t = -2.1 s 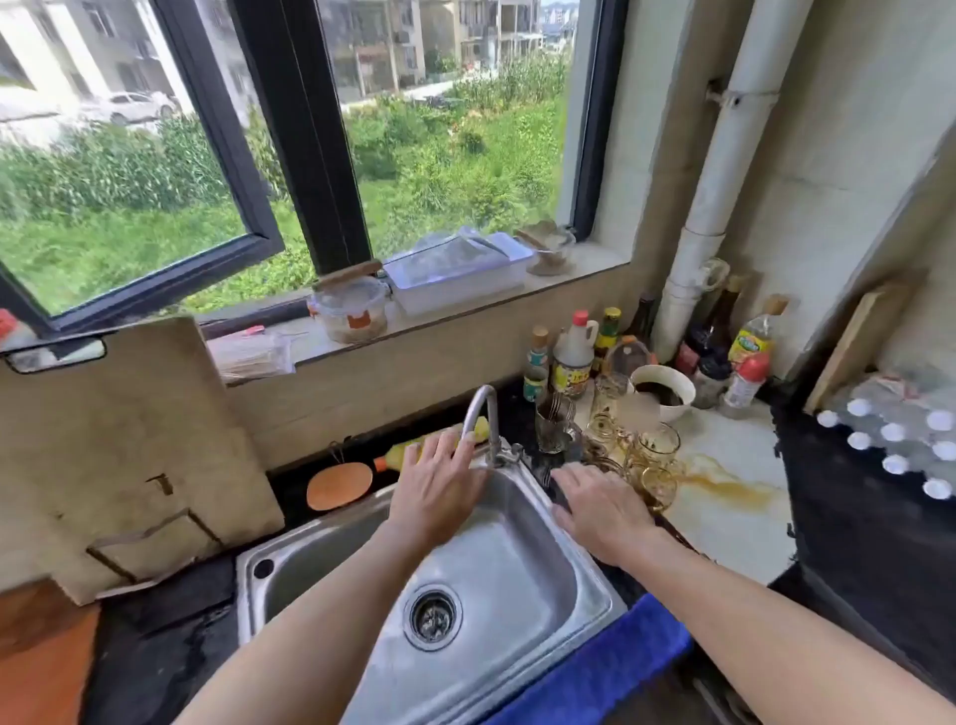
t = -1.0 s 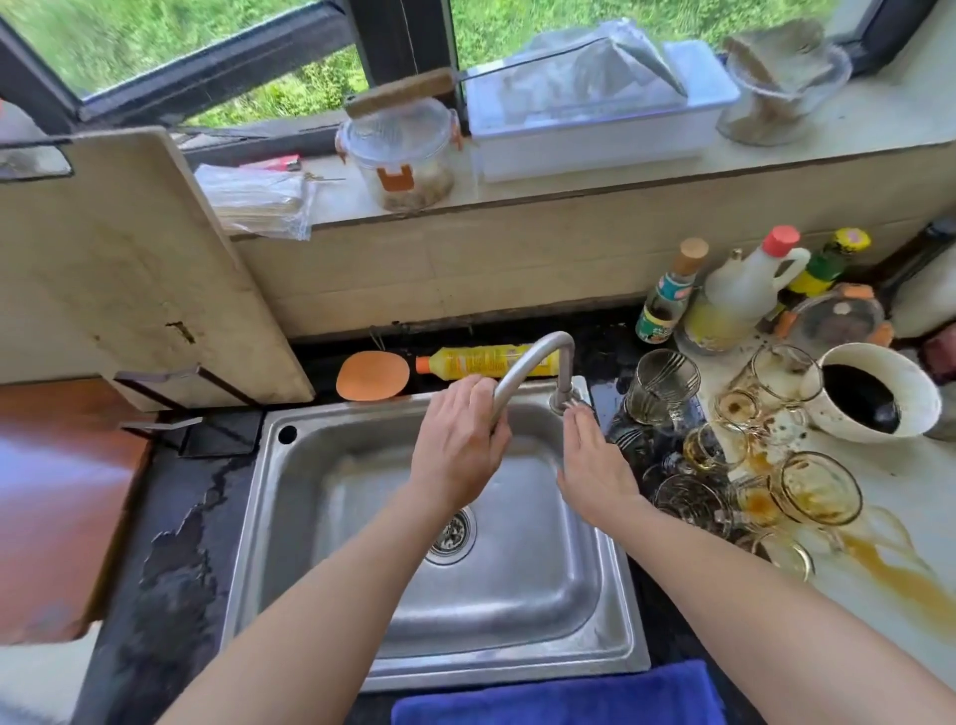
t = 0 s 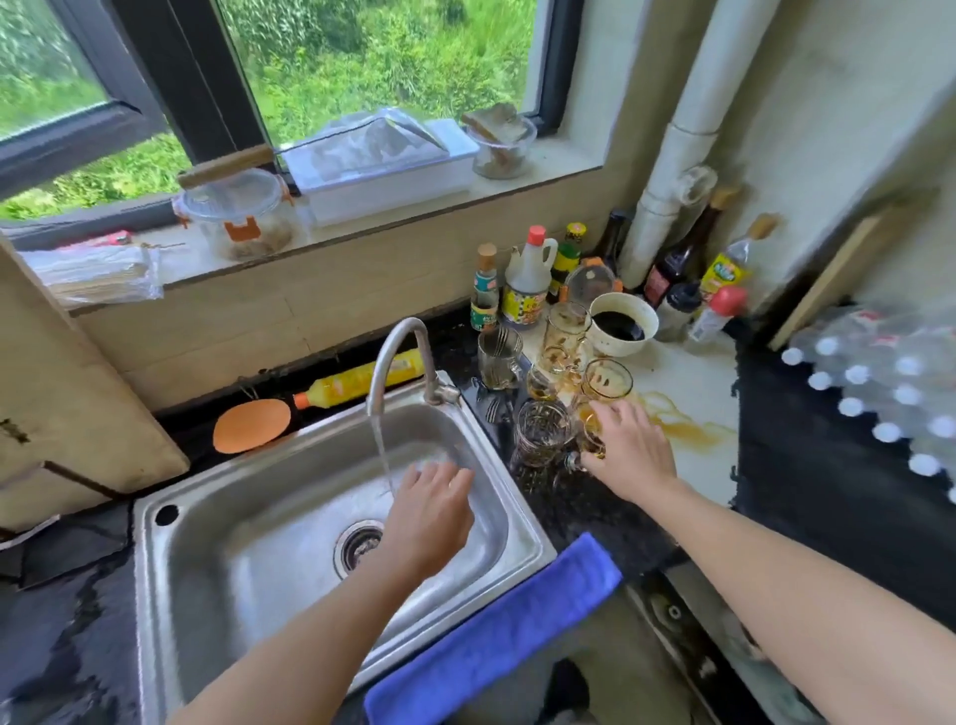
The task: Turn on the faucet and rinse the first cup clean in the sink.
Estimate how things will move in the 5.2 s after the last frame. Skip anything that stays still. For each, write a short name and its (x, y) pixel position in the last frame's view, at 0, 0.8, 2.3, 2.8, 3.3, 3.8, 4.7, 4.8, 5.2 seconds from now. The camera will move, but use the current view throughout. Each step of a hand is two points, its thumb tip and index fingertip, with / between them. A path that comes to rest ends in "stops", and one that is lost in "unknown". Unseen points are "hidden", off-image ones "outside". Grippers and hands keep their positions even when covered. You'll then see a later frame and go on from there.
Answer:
small stemmed glass: (590, 431) (507, 486) (376, 470) (389, 473) (389, 466) (385, 463) (394, 458) (399, 451) (380, 448)
left hand: (450, 523)/(456, 503) (452, 558)/(420, 549) (372, 517)/(363, 514) (389, 500)/(375, 506) (384, 482)/(375, 489) (374, 476)/(358, 475) (391, 481)/(384, 465) (399, 474)/(387, 454) (381, 466)/(368, 453)
right hand: (582, 452)/(595, 400) (507, 505)/(499, 457) (373, 467)/(359, 427) (365, 456)/(373, 444) (356, 438)/(378, 440) (364, 432)/(376, 443) (397, 432)/(401, 436) (411, 428)/(415, 437) (388, 431)/(397, 439)

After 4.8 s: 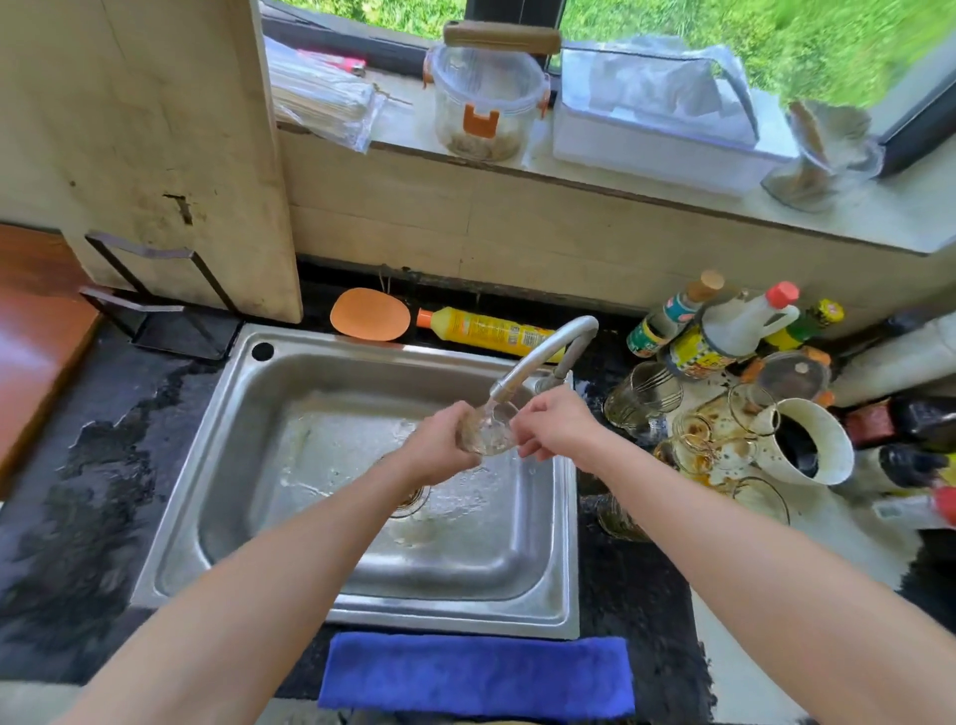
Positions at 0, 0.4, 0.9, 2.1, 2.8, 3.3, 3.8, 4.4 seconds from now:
small stemmed glass: (487, 431) (471, 418) (474, 424) (463, 423) (452, 417) (449, 423) (454, 426) (460, 429)
left hand: (478, 462)/(479, 435) (466, 444)/(463, 425) (468, 456)/(463, 430) (438, 458)/(440, 444) (436, 445)/(428, 457) (414, 434)/(426, 424) (442, 443)/(447, 443) (438, 450)/(443, 437)
right hand: (516, 426)/(515, 437) (493, 415)/(498, 430) (482, 410)/(487, 415) (460, 436)/(468, 445) (458, 439)/(454, 429) (445, 425)/(449, 435) (441, 449)/(441, 441) (463, 405)/(469, 426)

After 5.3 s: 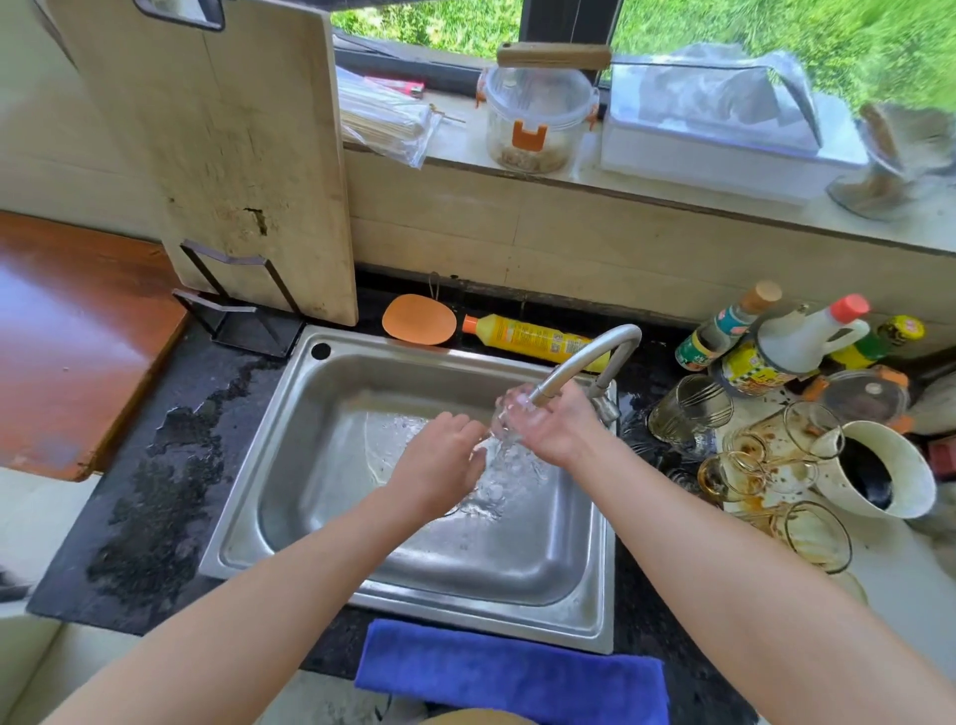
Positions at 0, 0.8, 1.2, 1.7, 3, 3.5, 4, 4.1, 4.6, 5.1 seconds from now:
small stemmed glass: (509, 417) (494, 427) (504, 440) (507, 435) (589, 408) (543, 435) (538, 432) (534, 434) (509, 414) (499, 440)
left hand: (479, 449)/(479, 441) (471, 435)/(475, 439) (438, 461)/(454, 456) (464, 447)/(472, 446) (532, 413)/(558, 405) (536, 436)/(539, 418) (543, 406)/(549, 407) (525, 395)/(537, 406) (473, 462)/(467, 449) (458, 465)/(462, 462)
right hand: (544, 373)/(522, 386) (492, 399)/(497, 416) (478, 410)/(487, 432) (500, 412)/(503, 411) (574, 397)/(590, 380) (571, 421)/(561, 434) (554, 433)/(552, 461) (554, 427)/(552, 450) (501, 402)/(524, 389) (508, 401)/(511, 415)

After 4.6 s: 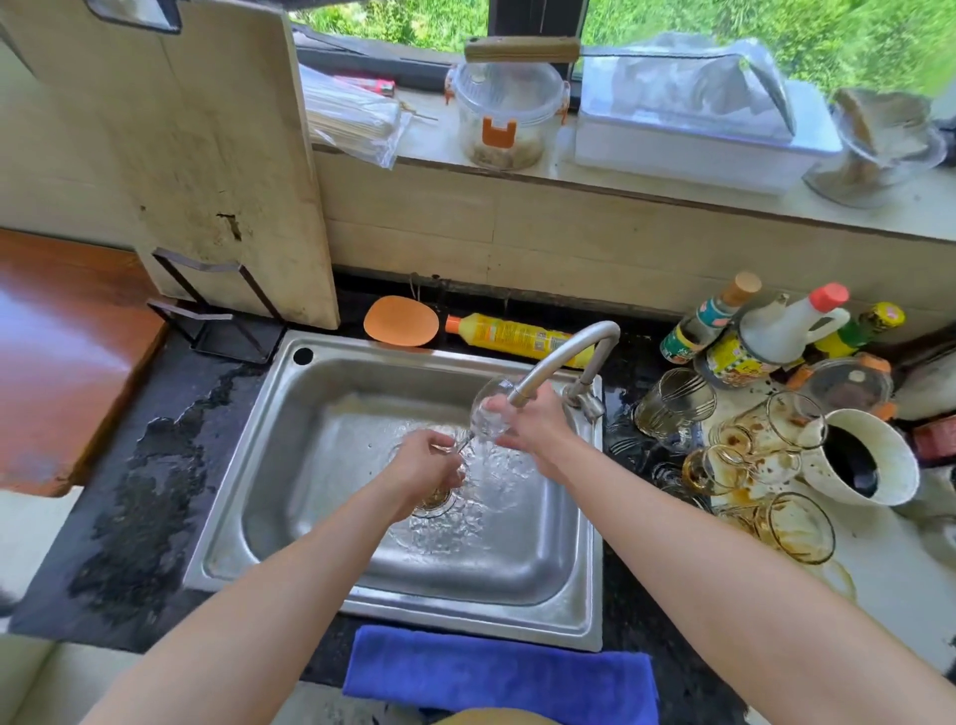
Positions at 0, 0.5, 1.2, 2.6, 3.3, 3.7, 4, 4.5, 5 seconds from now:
small stemmed glass: (491, 414) (483, 441) (479, 432) (521, 427) (501, 427) (501, 423) (497, 423) (521, 444) (485, 428)
left hand: (457, 464)/(450, 451) (442, 468)/(446, 464) (436, 457)/(442, 456) (509, 399)/(513, 392) (463, 492)/(469, 481) (430, 475)/(439, 465) (428, 441)/(438, 432) (484, 416)/(493, 404) (455, 413)/(453, 416)
right hand: (483, 403)/(506, 389) (490, 401)/(494, 415) (462, 438)/(477, 441) (544, 413)/(538, 434) (498, 406)/(496, 412) (484, 443)/(498, 399) (476, 431)/(493, 395) (508, 402)/(491, 436) (467, 431)/(478, 416)

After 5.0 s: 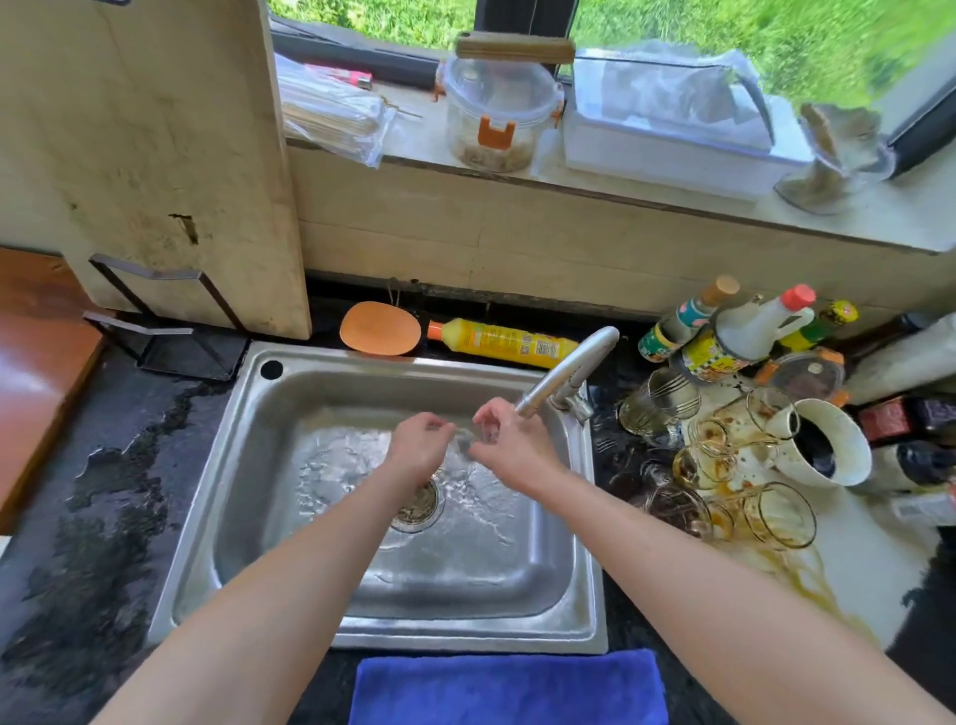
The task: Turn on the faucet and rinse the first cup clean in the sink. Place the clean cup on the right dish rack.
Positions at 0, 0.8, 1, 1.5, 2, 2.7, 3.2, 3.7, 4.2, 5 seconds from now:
small stemmed glass: (481, 438) (695, 565) (901, 687) outside outside hidden hidden hidden hidden hidden
left hand: (448, 424)/(444, 426) (678, 528)/(652, 532) (844, 624)/(809, 608) outside outside unknown
right hand: (467, 443)/(476, 427) (708, 563)/(714, 527) (917, 680)/(926, 637) outside unknown

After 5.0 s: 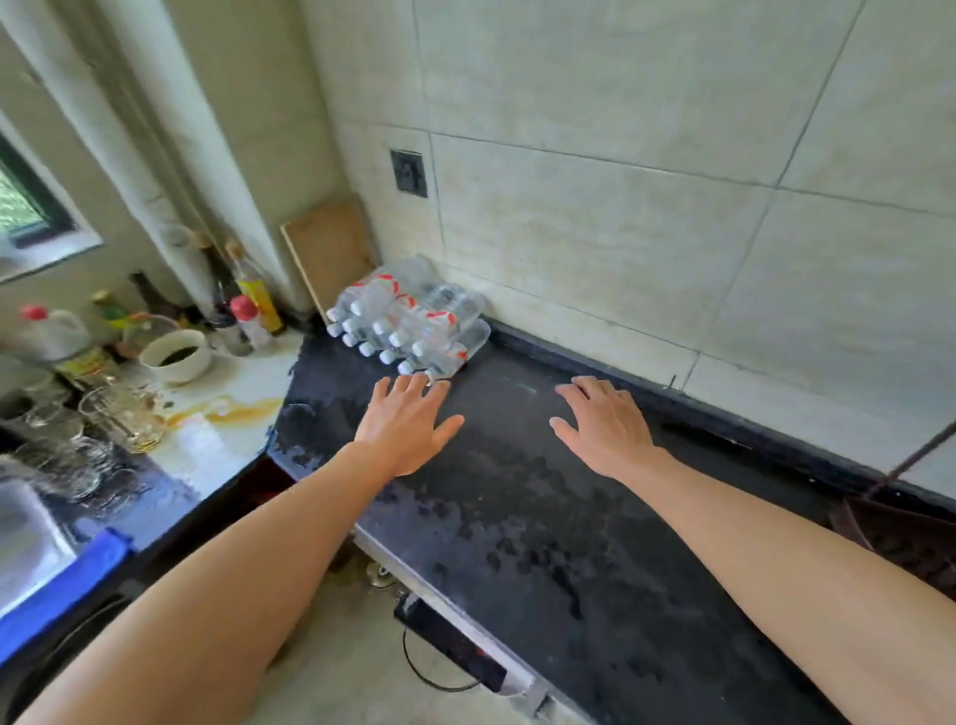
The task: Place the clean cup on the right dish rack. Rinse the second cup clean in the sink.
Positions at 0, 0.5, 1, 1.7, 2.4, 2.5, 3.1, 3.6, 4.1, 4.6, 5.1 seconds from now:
patterned glass mug with handle: (63, 468) (63, 468) (63, 468) (51, 479) outside outside outside outside outside outside outside
left hand: (460, 413)/(443, 378) (166, 431)/(156, 408) (14, 469)/(9, 472) outside outside outside outside outside outside outside outside
right hand: (552, 416)/(558, 386) (264, 398)/(277, 371) (81, 423)/(85, 404) (28, 477)/outside outside outside outside outside outside outside outside

